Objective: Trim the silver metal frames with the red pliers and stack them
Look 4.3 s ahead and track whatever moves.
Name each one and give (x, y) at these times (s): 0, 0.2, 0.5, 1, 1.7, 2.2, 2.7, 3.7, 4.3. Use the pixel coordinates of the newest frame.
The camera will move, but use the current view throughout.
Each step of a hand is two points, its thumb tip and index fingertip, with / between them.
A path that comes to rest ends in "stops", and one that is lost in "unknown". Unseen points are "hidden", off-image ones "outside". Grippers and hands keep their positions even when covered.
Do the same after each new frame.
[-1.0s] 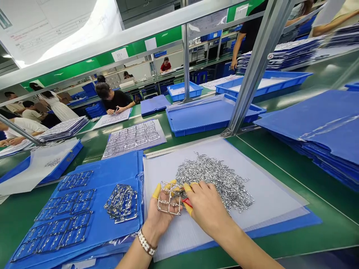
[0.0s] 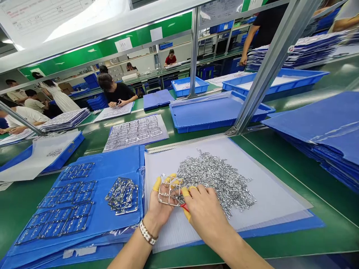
red-handled pliers: (183, 205) (183, 204) (191, 188) (168, 211) (172, 199) (173, 199) (177, 192) (183, 197) (179, 203)
silver metal frame: (169, 191) (169, 192) (171, 185) (167, 188) (162, 194) (162, 195) (165, 196) (164, 194) (164, 190)
left hand: (163, 176)/(176, 175) (162, 176)/(175, 174) (172, 188)/(172, 174) (155, 180)/(167, 171) (156, 180)/(166, 175) (155, 180)/(166, 174) (159, 181)/(167, 175) (154, 179)/(168, 174) (152, 176)/(166, 171)
right hand: (186, 203)/(184, 193) (190, 201)/(185, 194) (184, 191)/(183, 186) (175, 204)/(164, 197) (171, 200)/(171, 191) (176, 198)/(174, 189) (178, 190)/(178, 184) (184, 194)/(185, 188) (182, 201)/(181, 195)

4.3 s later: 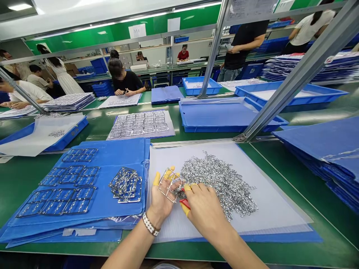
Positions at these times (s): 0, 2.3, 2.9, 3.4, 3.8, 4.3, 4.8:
red-handled pliers: (184, 200) (193, 195) (193, 199) (178, 196) stops
silver metal frame: (171, 185) (125, 181) stops
silver metal frame: (88, 176) (97, 165) (169, 186) stops
left hand: (160, 170)/(173, 167) (112, 161)/(108, 147) (159, 170)/(168, 164) (163, 175)/(173, 169) (163, 176)/(171, 170) (164, 176)/(172, 170) (168, 180)/(171, 171)
right hand: (187, 199)/(186, 193) (194, 197)/(191, 180) (192, 198)/(189, 185) (179, 195)/(176, 186) (179, 195)/(176, 184) (180, 194)/(177, 184) (181, 196)/(179, 186)

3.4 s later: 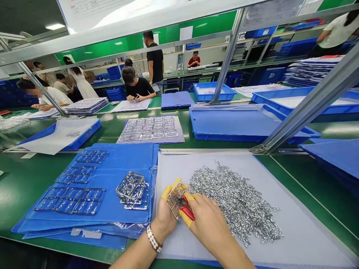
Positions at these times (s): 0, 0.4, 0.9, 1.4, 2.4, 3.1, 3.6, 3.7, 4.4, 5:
red-handled pliers: (186, 208) (186, 208) (186, 208) (187, 209) (193, 201) (199, 206) (196, 208) (196, 208) (190, 213) (205, 203)
silver metal frame: (177, 200) (176, 198) (178, 198) (180, 199) (182, 202) (183, 202) (186, 202) (186, 202) (181, 195) (183, 197)
left hand: (170, 184)/(181, 179) (170, 185)/(180, 179) (172, 185)/(181, 180) (175, 190)/(179, 180) (173, 186)/(184, 183) (172, 184)/(184, 182) (173, 185)/(184, 182) (173, 186)/(183, 182) (167, 180)/(178, 177) (176, 189)/(181, 178)
right hand: (187, 208)/(184, 197) (187, 208)/(184, 196) (188, 207)/(186, 195) (189, 209)/(187, 198) (194, 200)/(194, 193) (200, 205)/(200, 195) (201, 209)/(201, 203) (200, 210)/(200, 204) (194, 213)/(192, 202) (197, 201)/(196, 198)

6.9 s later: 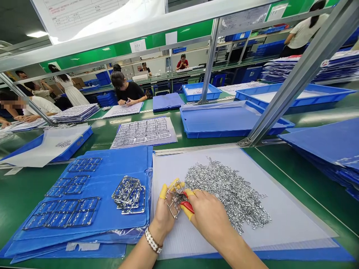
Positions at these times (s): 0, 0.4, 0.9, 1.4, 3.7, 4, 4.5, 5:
red-handled pliers: (186, 203) (191, 199) (189, 198) (195, 204) (196, 209) (197, 210) (191, 217) (184, 214)
silver metal frame: (175, 200) (177, 201) (177, 200) (178, 197) (127, 192) stops
silver metal frame: (85, 211) (85, 211) (85, 211) (85, 211) (86, 213) (84, 209) (174, 198) (175, 199)
left hand: (167, 184)/(178, 180) (170, 185)/(183, 183) (169, 184)/(181, 183) (166, 181)/(181, 179) (83, 227)/(97, 196) (84, 209)/(93, 178) (164, 181)/(177, 175) (168, 182)/(180, 178)
right hand: (189, 202)/(187, 194) (192, 198)/(193, 193) (193, 198)/(193, 193) (196, 203)/(197, 199) (193, 209)/(186, 193) (192, 212)/(187, 192) (192, 215)/(186, 198) (185, 210)/(182, 197)

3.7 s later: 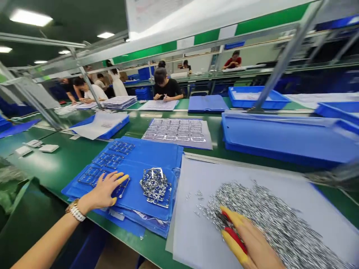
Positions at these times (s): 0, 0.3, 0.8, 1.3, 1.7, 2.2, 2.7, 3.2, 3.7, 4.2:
red-handled pliers: (231, 232) (235, 234) (226, 238) (215, 230) (214, 231) (222, 222) (220, 220) (235, 230) (227, 225) (224, 222)
silver metal frame: (119, 187) (125, 184) (210, 209) (210, 210) (210, 213) (215, 219) (215, 219) (213, 215) stops
left hand: (115, 196)/(129, 176) (126, 184)/(132, 160) (198, 187)/(212, 185) (201, 189)/(215, 190) (202, 192)/(215, 193) (205, 195)/(221, 198) (205, 195)/(219, 198) (203, 193)/(219, 198) (205, 196)/(221, 201) (204, 194)/(220, 201)
right hand: (227, 230)/(221, 209) (227, 233)/(224, 209) (228, 237)/(223, 215) (216, 227)/(216, 212) (222, 229)/(217, 214) (225, 220)/(223, 208) (230, 219)/(224, 211) (237, 228)/(235, 213) (239, 227)/(233, 219) (240, 226)/(231, 220)

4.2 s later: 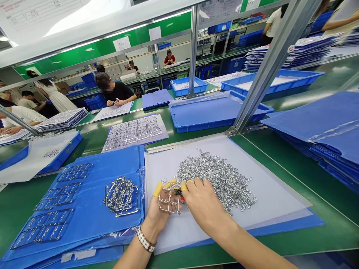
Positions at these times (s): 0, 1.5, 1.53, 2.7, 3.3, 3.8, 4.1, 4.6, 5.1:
red-handled pliers: (181, 197) (178, 188) (178, 187) (178, 201) (178, 192) stops
left hand: (163, 182)/(176, 181) (177, 198)/(176, 180) (177, 198)/(175, 180) (156, 179)/(166, 172) (156, 183)/(168, 176) (157, 183)/(168, 175) (158, 183)/(168, 176) (159, 185)/(169, 177) (159, 184)/(170, 178)
right hand: (191, 193)/(186, 191) (172, 191)/(174, 183) (172, 191)/(174, 183) (176, 204)/(172, 191) (179, 193)/(177, 183) (179, 192)/(178, 184) (179, 192)/(178, 184) (180, 192)/(179, 185) (184, 192)/(182, 188)

